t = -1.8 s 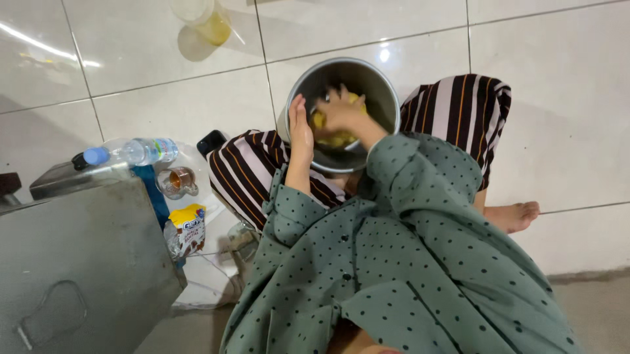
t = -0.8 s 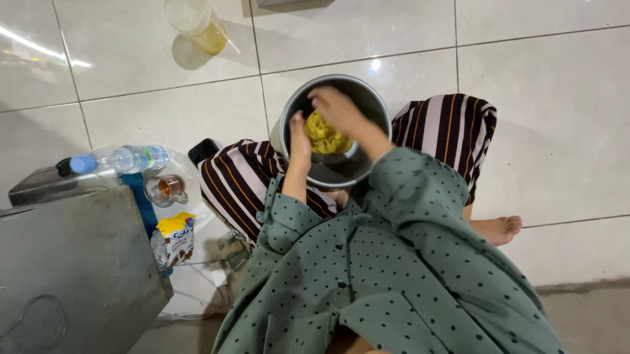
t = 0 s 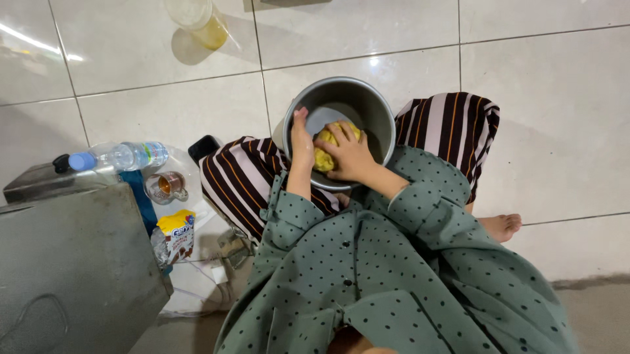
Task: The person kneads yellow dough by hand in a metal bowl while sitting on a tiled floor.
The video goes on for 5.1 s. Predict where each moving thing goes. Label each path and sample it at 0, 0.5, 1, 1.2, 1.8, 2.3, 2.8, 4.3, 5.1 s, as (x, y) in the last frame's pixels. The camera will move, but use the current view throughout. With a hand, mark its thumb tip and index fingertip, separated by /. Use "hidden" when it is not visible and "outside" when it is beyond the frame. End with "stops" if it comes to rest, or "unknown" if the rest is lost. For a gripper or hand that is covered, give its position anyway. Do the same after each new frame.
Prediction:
yellow dough: (335, 146) (344, 118) (346, 121) (341, 136) (339, 137) (339, 132) (336, 139) (329, 136) (334, 136)
left hand: (296, 112)/(303, 107) (299, 114)/(306, 104) (346, 112)/(345, 101) (348, 159)/(348, 136) (349, 158)/(346, 137) (347, 139)/(342, 122) (310, 119)/(308, 106) (294, 112)/(303, 102) (298, 118)/(308, 109)
right hand: (329, 176)/(317, 144) (335, 142)/(339, 126) (359, 127)/(351, 129) (365, 125)/(356, 120) (360, 118)/(351, 109) (359, 119)/(354, 109) (324, 154)/(317, 120) (319, 109)/(324, 113) (335, 149)/(334, 126)

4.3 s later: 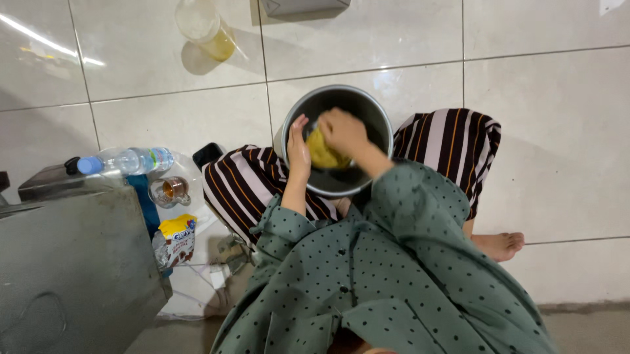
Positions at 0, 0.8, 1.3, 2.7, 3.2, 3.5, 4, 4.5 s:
left hand: (293, 124)/(302, 114) (297, 130)/(307, 120) (340, 124)/(338, 108) (294, 129)/(296, 120) (305, 128)/(310, 118) (294, 126)/(301, 118) (296, 123)/(299, 115) (294, 121)/(304, 112)
right hand: (318, 121)/(323, 124) (333, 160)/(332, 138) (361, 133)/(353, 119) (321, 159)/(329, 138) (335, 140)/(341, 129) (309, 118)/(315, 124) (314, 117)/(322, 120) (321, 155)/(323, 134)

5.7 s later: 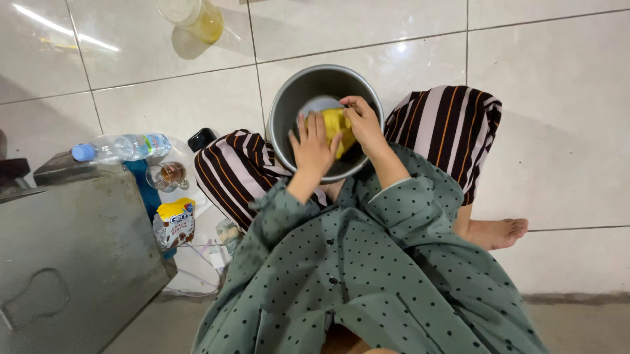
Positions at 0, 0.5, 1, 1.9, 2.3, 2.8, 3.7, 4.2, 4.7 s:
yellow dough: (333, 131) (332, 139) (332, 134) (317, 132) (325, 118) (317, 132) (316, 137) (329, 136) (315, 132)
metal mixing bowl: (327, 123) (326, 130) (327, 128) (317, 131) (320, 127) stops
left hand: (342, 134)/(318, 113) (337, 150)/(318, 128) (332, 129)/(317, 114) (271, 123)/(282, 103) (285, 115)/(299, 103) (274, 113)/(284, 100) (273, 115)/(285, 101) (275, 120)/(285, 105) (293, 115)/(304, 106)
right hand: (345, 111)/(340, 101) (344, 114)/(339, 104) (340, 116)/(339, 104) (319, 148)/(313, 119) (320, 155)/(314, 138) (300, 149)/(302, 126) (303, 162)/(299, 131) (309, 154)/(302, 120) (315, 148)/(321, 128)

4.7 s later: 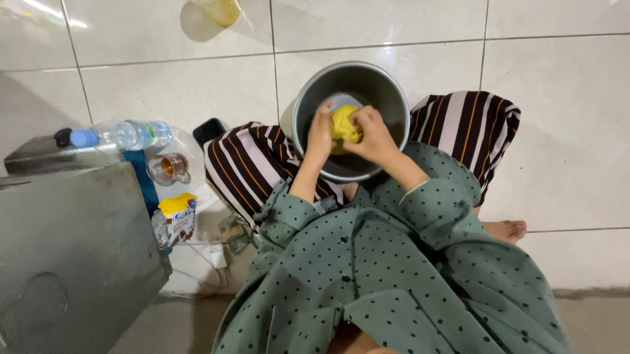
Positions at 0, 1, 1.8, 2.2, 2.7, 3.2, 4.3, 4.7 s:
yellow dough: (345, 127) (342, 130) (353, 139) (348, 135) (357, 126) (347, 127) (345, 138) (355, 142)
left hand: (324, 107)/(333, 99) (316, 103)/(322, 93) (362, 117)/(347, 114) (341, 100)/(338, 105) (360, 102)/(356, 106) (353, 86)/(345, 94) (305, 108)/(312, 97) (313, 107)/(330, 99)
right hand: (344, 143)/(353, 123) (333, 97)/(337, 96) (369, 107)/(361, 104) (375, 106)/(362, 106) (370, 114)/(368, 112) (363, 110)/(359, 106) (317, 137)/(320, 110) (347, 149)/(347, 117)

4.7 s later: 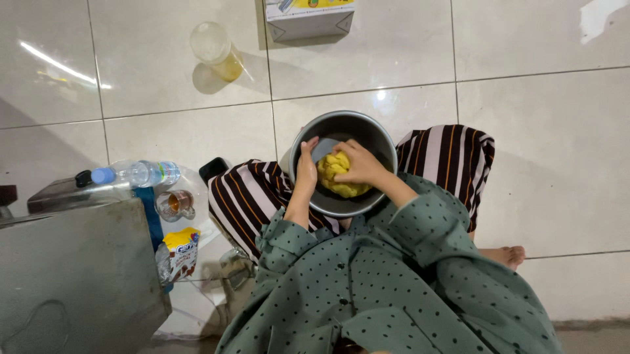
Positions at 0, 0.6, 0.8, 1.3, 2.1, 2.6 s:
yellow dough: (343, 173) (333, 152) (328, 153) (336, 162) (337, 167) (334, 156)
right hand: (335, 180)/(334, 151) (334, 169)/(335, 152) (318, 151)/(320, 139) (327, 172)/(324, 157) (327, 192)/(323, 161) (333, 177)/(333, 154)

